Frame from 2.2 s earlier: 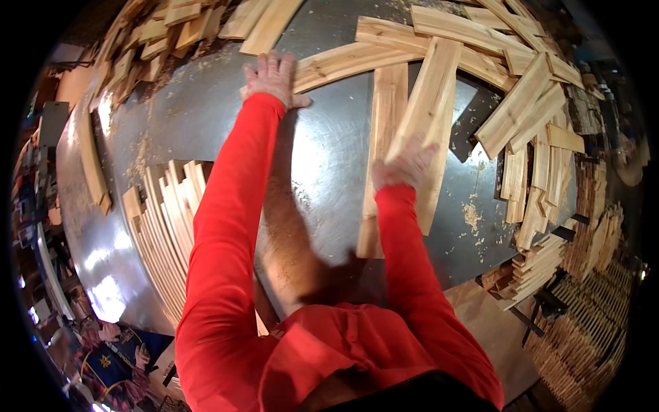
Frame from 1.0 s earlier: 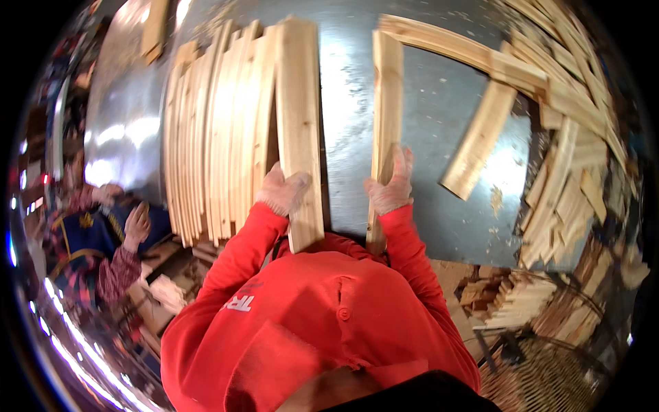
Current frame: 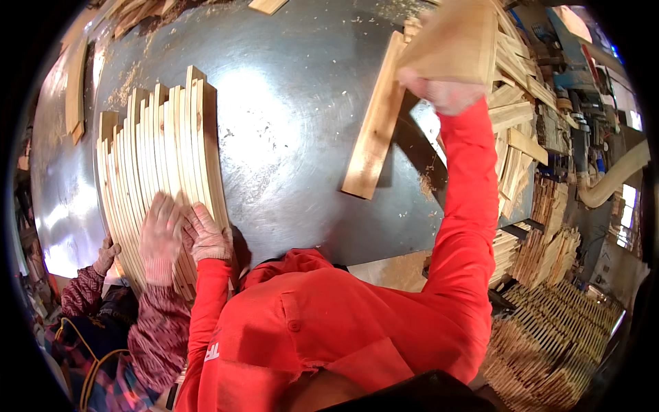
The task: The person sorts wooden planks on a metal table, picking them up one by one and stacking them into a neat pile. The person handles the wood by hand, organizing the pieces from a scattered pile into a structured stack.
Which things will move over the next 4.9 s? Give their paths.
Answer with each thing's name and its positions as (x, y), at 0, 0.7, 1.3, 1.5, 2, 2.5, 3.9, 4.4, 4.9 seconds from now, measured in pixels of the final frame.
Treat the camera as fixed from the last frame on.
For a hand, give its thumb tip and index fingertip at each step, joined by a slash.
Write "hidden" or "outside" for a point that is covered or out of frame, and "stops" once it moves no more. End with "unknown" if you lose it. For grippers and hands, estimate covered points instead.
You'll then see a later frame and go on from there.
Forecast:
pale wooden plank: (211, 165) (173, 189) hidden hidden hidden hidden hidden hidden hidden
pale wooden plank: (453, 46) (314, 147) (307, 163) (315, 171) (300, 185) (244, 166) (187, 208) stops
pale wooden plank: (376, 115) (396, 117) (298, 155) (306, 163) (304, 176) (245, 165) hidden hidden hidden
pale wooden plank: hidden (469, 131) (459, 113) (430, 137) (336, 157) (262, 170) (210, 214) (210, 214) hidden
pale wooden plank: hidden hidden hidden hidden hidden hidden (358, 157) (316, 166) (205, 182)
streaked wooden plank: hidden hidden hidden hidden hidden hidden (380, 156) (368, 160) (289, 42)
left hand: (230, 231)/(196, 205) (311, 178)/(300, 178) (320, 180)/(310, 178) (326, 176)/(313, 179) (313, 179)/(288, 171) (259, 218)/(224, 203) (379, 175)/(372, 160) (318, 179)/(316, 171) (225, 246)/(210, 240)
right hand: (401, 71)/(427, 11) (362, 156)/(391, 145) (454, 175)/(474, 156) (422, 170)/(421, 158) (342, 178)/(328, 176) (359, 177)/(369, 156) (382, 185)/(374, 166) (372, 189)/(372, 171) (293, 47)/(298, 32)

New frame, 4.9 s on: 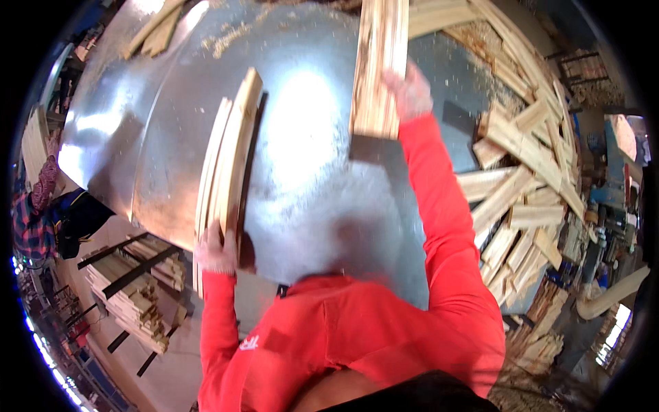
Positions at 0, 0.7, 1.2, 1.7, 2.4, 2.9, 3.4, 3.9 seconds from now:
pale wooden plank: (237, 160) (238, 157) (223, 164) (223, 164) (223, 164) (223, 164) hidden hidden
streaked wooden plank: (379, 60) (429, 25) hidden hidden hidden hidden hidden hidden
knotty wooden plank: hidden (419, 9) (424, 6) (429, 74) (298, 153) (258, 188) stops
wide wooden plank: hidden hidden (435, 27) (437, 93) (384, 153) (388, 180) (199, 111) (131, 50)
pale wooden plank: hidden (497, 186) (461, 233) (454, 227) stops
left hand: (231, 232)/(218, 219) (245, 175)/(216, 145) (411, 32)/(393, 4) (403, 102)/(404, 99) (267, 220)/(259, 204) (283, 250)/(260, 223) (208, 201)/(218, 201) (232, 122)/(234, 107)
right hand: (386, 65)/(394, 53) (436, 140)/(450, 138) (436, 168)/(450, 156) (430, 95)/(446, 102) (367, 195)/(377, 171) (372, 223)/(365, 202) (353, 201)/(363, 179) (424, 231)/(451, 201)

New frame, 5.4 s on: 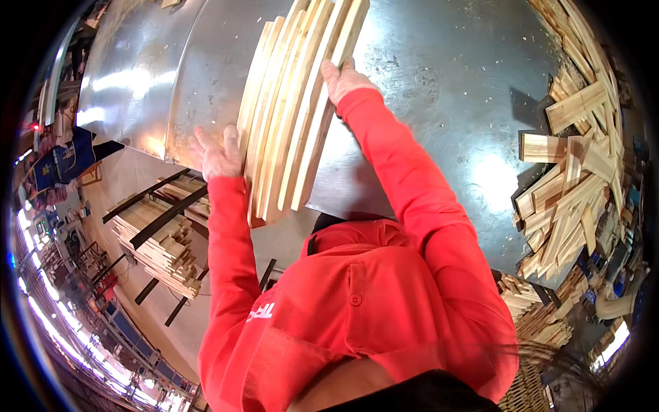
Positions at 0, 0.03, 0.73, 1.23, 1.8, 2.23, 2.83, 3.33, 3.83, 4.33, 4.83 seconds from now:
pale wooden plank: (327, 103) (323, 103) (304, 90) (368, 115) (368, 115) (368, 115) hidden hidden hidden hidden hidden
pale wooden plank: hidden hidden (575, 125) (539, 177) (490, 174) (442, 146) (351, 76) hidden hidden hidden hidden
pale wooden plank: hidden hidden (579, 176) (569, 182) (476, 151) (436, 134) (369, 109) hidden hidden hidden hidden
pale wooden plank: hidden hidden hidden (551, 222) (539, 192) (480, 143) (379, 113) (336, 81) (359, 86) (359, 86) hidden
pale wooden plank: hidden hidden hidden hidden hidden (576, 111) (576, 111) (580, 116) (546, 175) (504, 160) (472, 161)
streaked wooden plank: hidden hidden hidden hidden hidden hidden hidden hidden (549, 141) (526, 155) (458, 143)
pale wooden plank: hidden hidden hidden hidden hidden hidden hidden hidden (542, 197) (542, 197) (544, 180)
left hand: (247, 133)/(218, 127) (234, 127)/(212, 128) (284, 148)/(245, 111) (515, 180)/(507, 168) (480, 158)/(464, 141) (439, 149)/(401, 126) (321, 152)/(295, 122) (325, 164)/(303, 127) (502, 178)/(497, 150) (467, 188)/(457, 176) (465, 154)/(456, 146)
right hand: (334, 69)/(360, 69) (319, 74)/(349, 69) (494, 113)/(515, 109) (532, 190)/(559, 194) (514, 204)/(540, 181) (495, 102)/(493, 90) (351, 123)/(398, 95) (532, 89)/(541, 65) (447, 209)/(441, 198) (500, 202)/(528, 191) (518, 215)/(545, 209)

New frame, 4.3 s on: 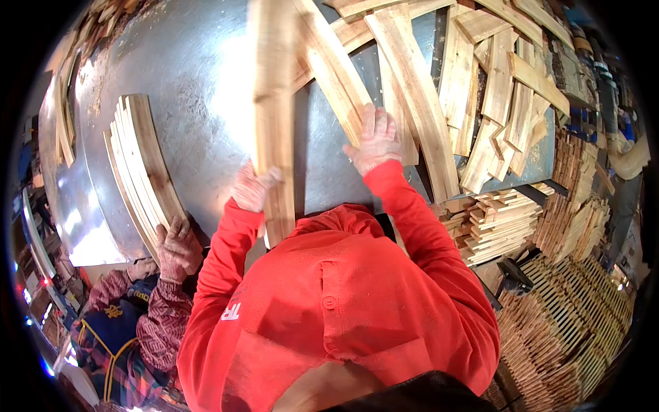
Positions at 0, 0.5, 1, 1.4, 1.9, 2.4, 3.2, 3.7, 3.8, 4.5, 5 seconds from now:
pale wooden plank: (274, 113) (281, 131) (271, 127) (172, 143) (121, 176) hidden hidden hidden hidden hidden hidden
streaked wooden plank: (338, 72) (279, 119) (277, 122) (190, 139) (137, 167) hidden hidden hidden hidden hidden hidden
pale wooden plank: (417, 98) (412, 75) (280, 115) (198, 134) (143, 162) (138, 177) (138, 177) (138, 177) (138, 177) hidden hidden
streaked wooden plank: (355, 36) (355, 36) (355, 36) (355, 36) (355, 36) (355, 36) (343, 34) (250, 74) (240, 96) (146, 164) (139, 171)
pale wooden plank: (396, 118) (396, 118) (396, 118) (396, 118) (396, 118) (370, 7) (262, 112) (208, 88) (244, 106) (149, 168) hidden
red-streaked wooden plank: hidden hidden outside outside outside (281, 106) (260, 81) (260, 81) (260, 81) hidden hidden
pale wooden plank: hidden hidden hidden hidden hidden hidden hidden outside outside (240, 29) (281, 51)
left hand: (273, 165)/(274, 156) (283, 126)/(279, 123) (281, 130)/(283, 126) (192, 154)/(177, 155) (149, 198)/(126, 196) (274, 149)/(278, 135) (274, 135)/(269, 126) (228, 144)/(224, 135) (238, 134)/(245, 126) (163, 222)/(135, 227) (266, 2)/outside
right hand: (354, 141)/(376, 105) (406, 135)/(441, 104) (316, 86)/(313, 72) outside unknown

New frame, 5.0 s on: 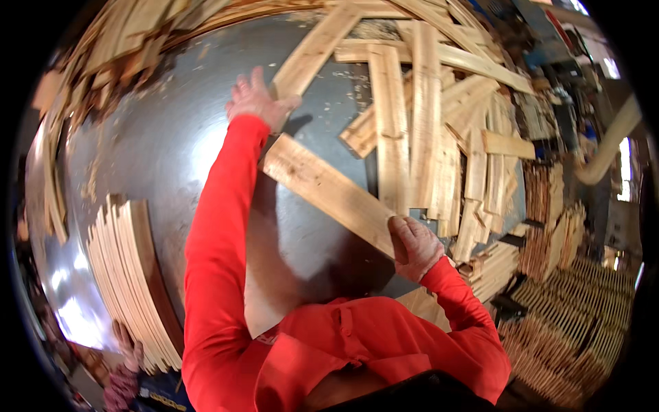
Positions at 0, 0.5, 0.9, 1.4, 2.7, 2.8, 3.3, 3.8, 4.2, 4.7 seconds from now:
pale wooden plank: (332, 194) (304, 141) (244, 250) (200, 322) (154, 225) (147, 220) (147, 261) hidden hidden hidden
knotty wooden plank: (312, 54) (279, 130) (245, 222) (223, 269) hidden hidden hidden hidden hidden hidden
red-streaked wooden plank: (424, 113) (403, 104) (295, 229) (221, 268) (171, 195) (163, 185) (160, 253) hidden hidden hidden
knotty wooden plank: (390, 124) (390, 124) (390, 124) (390, 124) (207, 229) (197, 228) (151, 257) (156, 275) (156, 275) hidden
pale wooden plank: hidden hidden hidden hidden (247, 69) (247, 69) (285, 45) (340, 190) (290, 197) (356, 125)
left hand: (284, 107)/(250, 77) (264, 172)/(274, 155) (257, 256)/(250, 236) (223, 283)/(216, 259) (231, 264)/(226, 249) (229, 269)/(217, 253) (191, 314)/(159, 311) (144, 284)/(164, 266) (308, 238)/(298, 229) (373, 165)/(342, 120)
right hand: (400, 252)/(396, 212) (385, 152)/(414, 123) (309, 225)/(291, 206) (220, 279)/(231, 229) (245, 224)/(240, 203) (256, 132)/(253, 104) (327, 108)/(338, 72) (362, 189)/(316, 171) (390, 147)/(412, 144) (365, 180)/(374, 163)

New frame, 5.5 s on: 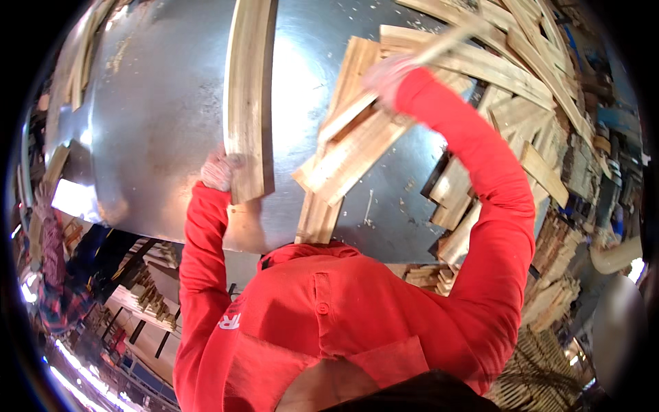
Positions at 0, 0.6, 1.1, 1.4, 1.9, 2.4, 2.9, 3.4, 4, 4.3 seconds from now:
pale wooden plank: (250, 98) (283, 116) (266, 127) (249, 135) (166, 146) (180, 128) (156, 157) (157, 158) (154, 163) (156, 177)
pale wooden plank: (402, 77) (279, 110) (264, 127) (243, 135) (169, 146) (175, 133) (153, 163) (151, 167) (147, 173) (146, 188)
pale wooden plank: (474, 62) (457, 63) (281, 89) (255, 130) (177, 144) (181, 133) (156, 163) (154, 167) (151, 173) (150, 187)
pale wooden plank: hidden hidden (444, 17) (444, 17) outside (180, 145) (153, 168) (149, 175) (145, 182) (140, 197)
wide wooden plank: (366, 146) (366, 146) (366, 146) (366, 146) (366, 146) (366, 146) (355, 148) (162, 167) (163, 172) (156, 187)
red-streaked wooden plank: (338, 124) (338, 124) (338, 124) (338, 124) (338, 124) (338, 124) (338, 124) (338, 124) (237, 157) (191, 165)
left hand: (241, 156)/(246, 148) (275, 151)/(277, 134) (250, 154)/(261, 139) (264, 181)/(255, 153) (190, 207)/(172, 196) (211, 171)/(180, 157) (175, 197)/(156, 181) (182, 202)/(151, 185) (182, 203)/(149, 182) (189, 210)/(152, 188)
right hand: (389, 99)/(383, 92) (421, 58)/(416, 35) (254, 147)/(263, 115) (261, 115)/(286, 97) (390, 35)/(414, 19) (232, 176)/(237, 167) (366, 134)/(392, 141) (195, 183)/(201, 168) (214, 164)/(216, 144) (197, 157)/(224, 125)

